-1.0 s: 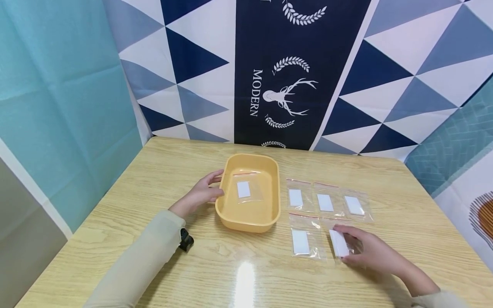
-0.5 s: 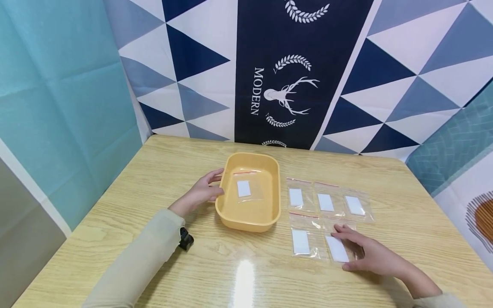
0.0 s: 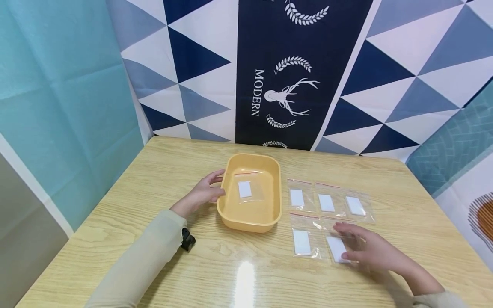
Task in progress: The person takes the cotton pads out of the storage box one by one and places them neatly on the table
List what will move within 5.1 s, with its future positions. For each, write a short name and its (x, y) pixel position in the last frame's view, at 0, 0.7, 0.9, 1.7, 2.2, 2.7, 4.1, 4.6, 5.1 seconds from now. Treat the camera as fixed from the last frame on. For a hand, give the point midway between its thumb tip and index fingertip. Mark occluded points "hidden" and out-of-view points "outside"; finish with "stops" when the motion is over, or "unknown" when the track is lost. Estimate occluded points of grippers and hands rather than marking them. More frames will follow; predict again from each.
right hand: (344, 242) (335, 211) (326, 202) (303, 181) (287, 165) (271, 155) (249, 183) (251, 187) (252, 189)

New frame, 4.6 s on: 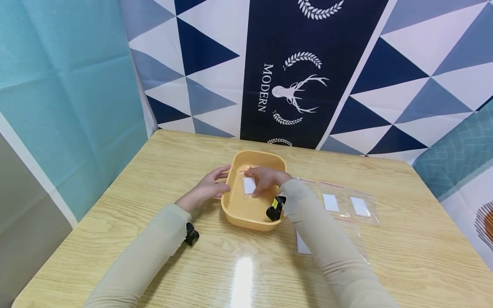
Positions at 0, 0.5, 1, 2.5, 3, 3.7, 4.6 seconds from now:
white cotton pad in clear zip bag: (250, 185) (249, 182) (248, 177) (262, 162) (276, 170) (310, 191) (360, 218)
right hand: (256, 184) (257, 186) (255, 177) (278, 160) (294, 169) (326, 188) (384, 217)

